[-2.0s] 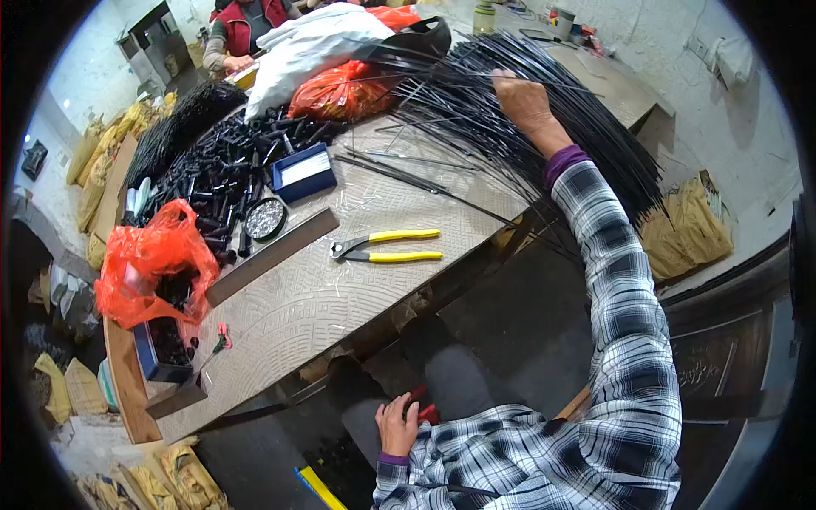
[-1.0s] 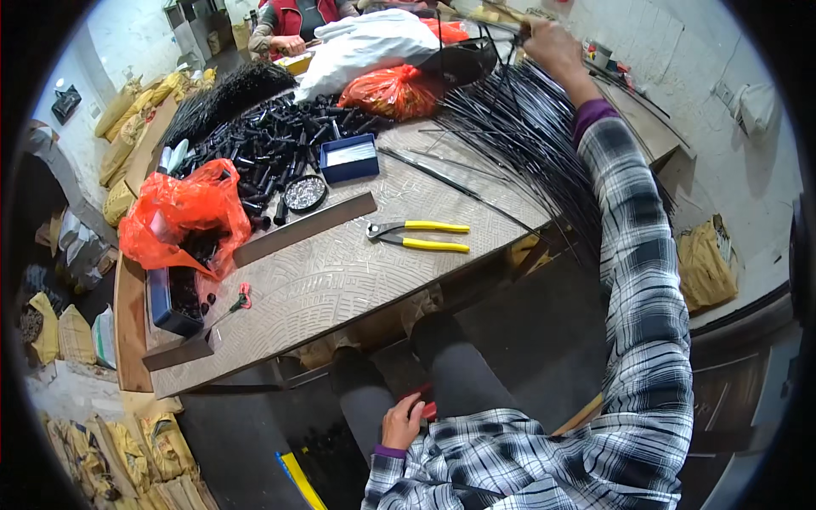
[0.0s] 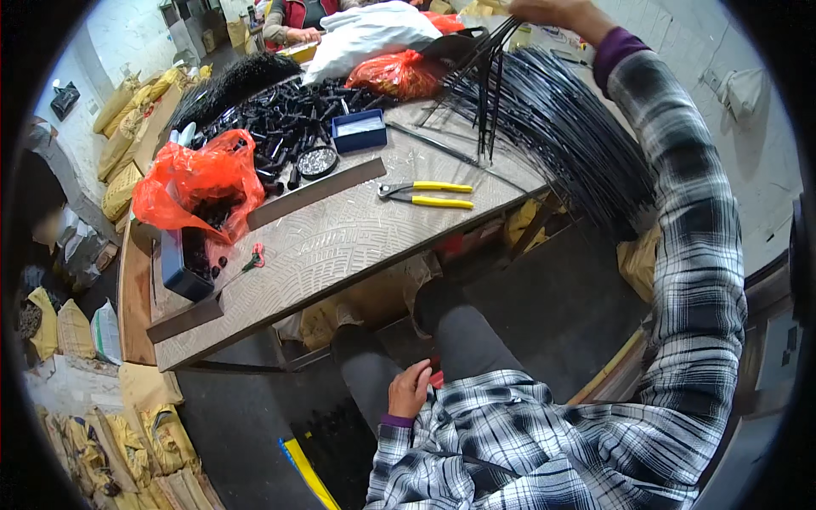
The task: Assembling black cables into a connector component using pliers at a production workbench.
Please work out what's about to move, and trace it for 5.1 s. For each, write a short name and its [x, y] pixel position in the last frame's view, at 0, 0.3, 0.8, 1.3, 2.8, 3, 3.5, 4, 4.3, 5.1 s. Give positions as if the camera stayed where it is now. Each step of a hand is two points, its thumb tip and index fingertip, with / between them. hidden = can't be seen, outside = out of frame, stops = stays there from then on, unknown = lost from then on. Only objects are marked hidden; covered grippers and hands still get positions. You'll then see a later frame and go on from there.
bundle of black umbrella ribs: [490, 66] [469, 59] [317, 151] [326, 243] [358, 203] [356, 204] [343, 210] [329, 218] [327, 315] [377, 212]
left hand: [428, 373]/[427, 364] [464, 352]/[464, 337] [407, 125]/[413, 122] [344, 241]/[338, 192] [372, 204]/[379, 173] [371, 207]/[379, 177] [345, 212]/[353, 183] [337, 254]/[339, 234] [317, 313]/[291, 281] [394, 273]/[385, 250]
right hand: [532, 15]/[530, 11] [537, 51]/[538, 50] [433, 134]/[424, 109] [385, 275]/[373, 279] [404, 238]/[413, 236] [399, 236]/[407, 240] [381, 242]/[383, 244] [367, 249]/[356, 247] [387, 351]/[372, 344] [419, 276]/[399, 281]

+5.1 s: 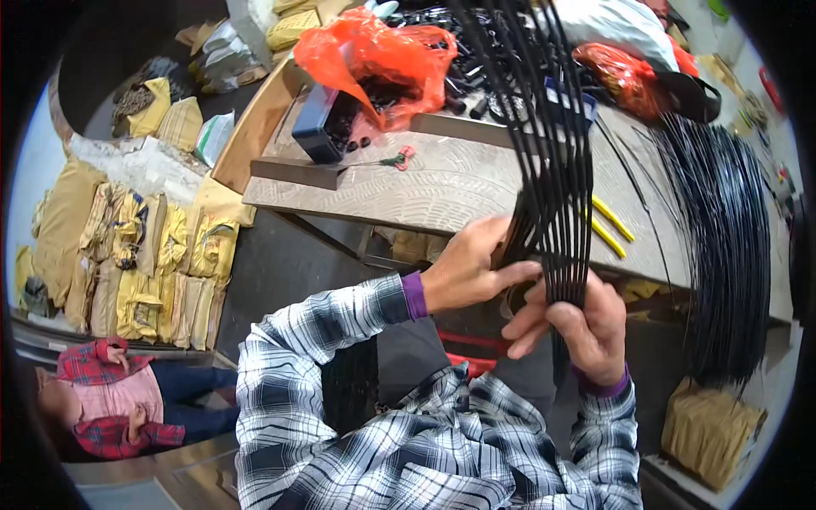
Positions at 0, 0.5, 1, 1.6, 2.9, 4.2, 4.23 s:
bundle of black umbrella ribs: [553, 204] [561, 171] [476, 224] [488, 221] [485, 223] [473, 233] [473, 233]
left hand: [525, 266]/[532, 240] [524, 169]/[538, 156] [458, 260]/[491, 188] [479, 220]/[509, 197] [472, 216]/[504, 189] [477, 245]/[496, 187] [477, 245]/[496, 187]
right hand: [553, 302]/[531, 289] [552, 240]/[514, 252] [465, 281]/[458, 274] [563, 121]/[556, 123] [539, 125]/[529, 121] [534, 123]/[519, 116] [533, 121]/[519, 115]

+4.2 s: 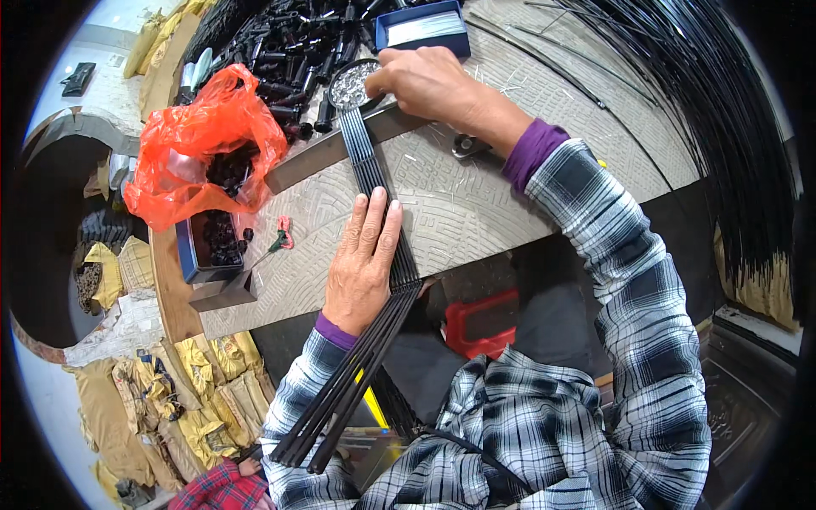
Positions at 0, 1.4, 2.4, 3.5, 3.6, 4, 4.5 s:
bundle of black umbrella ribs: [402, 270] [416, 248] [411, 280] [411, 289] [411, 290] [411, 286] [413, 284]
thin silver wire: hidden [378, 99] [365, 120] [357, 123] [356, 123] [350, 125] [344, 129]
left hand: [417, 272]/[393, 206] [413, 269]/[409, 201] [445, 305]/[410, 227] stops
right hand: [395, 85]/[373, 89] [391, 85]/[391, 87] [395, 95]/[383, 94] [386, 97]/[378, 99] [386, 97]/[379, 96] [384, 97]/[375, 95] [383, 96]/[356, 88]

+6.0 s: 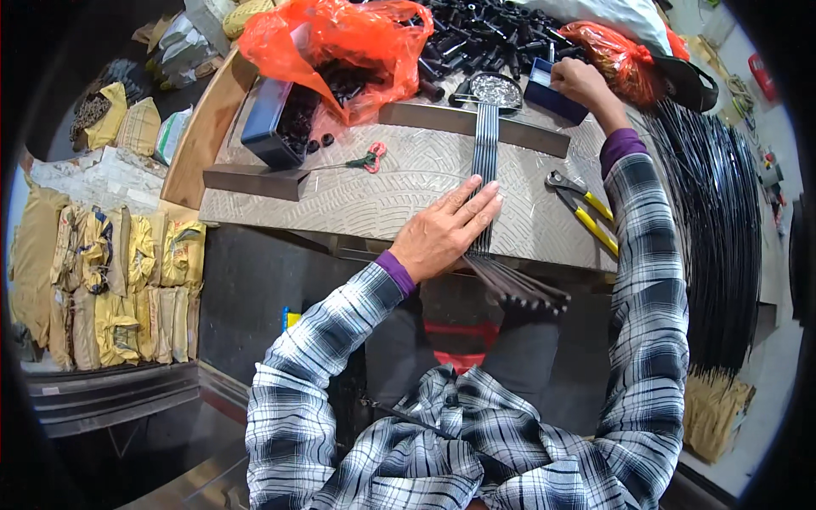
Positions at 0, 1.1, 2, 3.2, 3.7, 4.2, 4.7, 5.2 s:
bundle of black umbrella ribs: [482, 229] [514, 282] [507, 269] [460, 252] [468, 297] [465, 360] [472, 359] [452, 379]
thin silver wire: [485, 103] [548, 172] [522, 150] hidden [469, 272] [467, 370] [476, 300] [468, 284]
thin silver wire: hidden [574, 231] [560, 277] hidden [463, 262] [469, 363] [478, 292] [471, 275]
left hand: [474, 230]/[498, 200] [554, 257]/[575, 227] [533, 285]/[555, 234] [465, 251]/[454, 232] [476, 359]/[472, 344] [475, 386]/[490, 363] [487, 317]/[494, 327] [482, 299]/[492, 306]
right hand: [558, 81]/[560, 79] [593, 250]/[596, 236] [580, 274]/[587, 252] [582, 405]/[588, 376] [458, 366]/[454, 351] [461, 390]/[454, 379] [489, 173]/[461, 160] [460, 47]/[455, 40]

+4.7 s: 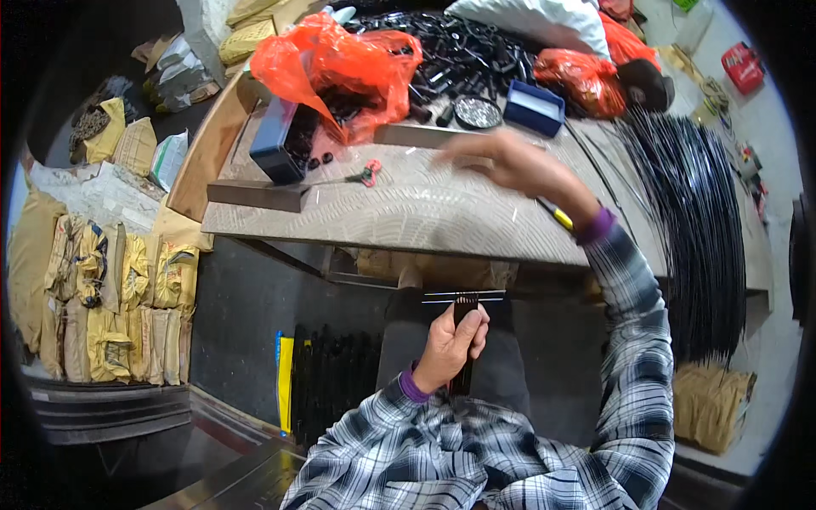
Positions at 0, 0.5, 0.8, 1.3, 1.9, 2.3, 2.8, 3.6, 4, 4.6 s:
bundle of black umbrella ribs: [464, 357] [446, 379] [440, 378] [436, 386] [466, 416] [479, 419] [480, 423] [479, 420] [474, 418] [470, 420]
thin silver wire: [463, 301] [454, 289] [449, 287] [440, 287] [478, 317] [502, 338] [510, 354] [501, 340] [483, 334] [474, 336]
thin silver wire: [464, 293] [457, 281] [452, 279] [442, 279] [480, 308] [503, 331] [513, 346] [506, 332] [488, 324] [474, 327]
short black plastic connector: hidden hidden hidden hidden [480, 288] [490, 316] [486, 322] [484, 320] [459, 317] [448, 320]
long black plastic connector tube: hidden hidden hidden hidden [508, 278] [516, 294] [506, 300] [508, 302] [523, 325] [507, 341]
open red plastic bag: [337, 71] [337, 71] [325, 73] [326, 82] [370, 163] stops
left hand: [475, 315]/[482, 325] [468, 301]/[478, 307] [459, 299]/[470, 306] [439, 297]/[458, 303] [453, 327]/[471, 327] [482, 359]/[481, 336] [487, 369]/[474, 331] [483, 358]/[472, 331] [470, 352]/[456, 322] [459, 353]/[440, 326]
right hand: [466, 182]/[442, 172] [438, 76]/[433, 69] [398, 42]/[390, 44] [387, 102]/[396, 95] [486, 272]/[475, 269] [490, 297]/[483, 295] [479, 307]/[484, 305] [478, 328]/[486, 316] [560, 308]/[500, 290] [478, 352]/[480, 324]

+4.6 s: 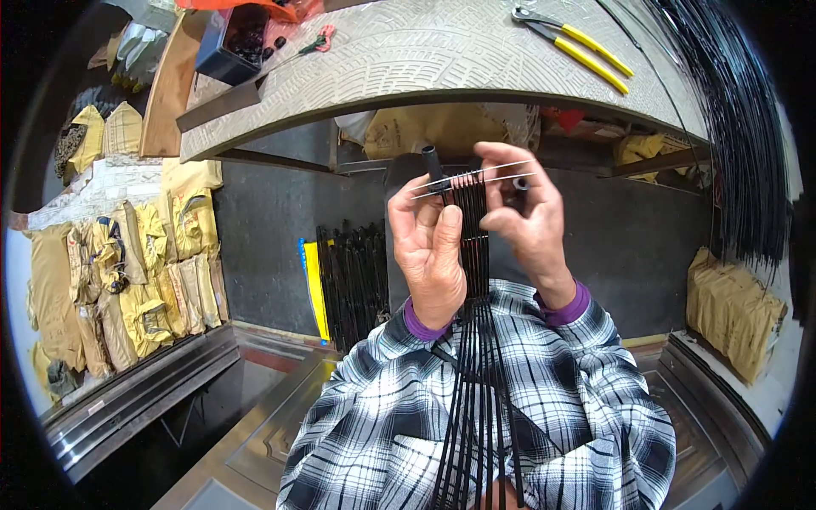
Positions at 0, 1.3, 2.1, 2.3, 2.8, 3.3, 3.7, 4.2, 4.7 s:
bundle of black umbrella ribs: [477, 300] [481, 304] [465, 309] stops
thin silver wire: [472, 185] [443, 186] [485, 185] [485, 186] [482, 181] [477, 180] stops
thin silver wire: [471, 173] [441, 177] [486, 178] [486, 178] [482, 174] [476, 171] stops
short black plastic connector: [435, 167] [421, 171] [469, 161] [468, 163] hidden hidden hidden hidden hidden
long black plastic connector tube: [518, 191] [487, 211] [455, 113] [454, 118] [458, 144] [452, 143] [448, 145] [452, 152] [447, 125]
left hand: [454, 209]/[426, 176] [420, 197]/[421, 172] [459, 196]/[459, 169] [459, 195]/[461, 165] [458, 191]/[453, 160] stops
right hand: [480, 207]/[479, 170] [446, 213]/[441, 204] [444, 126]/[418, 96] [442, 128]/[421, 101] [438, 128]/[433, 108] [455, 122]/[423, 88] [459, 127]/[420, 90] [457, 143]/[424, 94] [459, 143]/[422, 90]

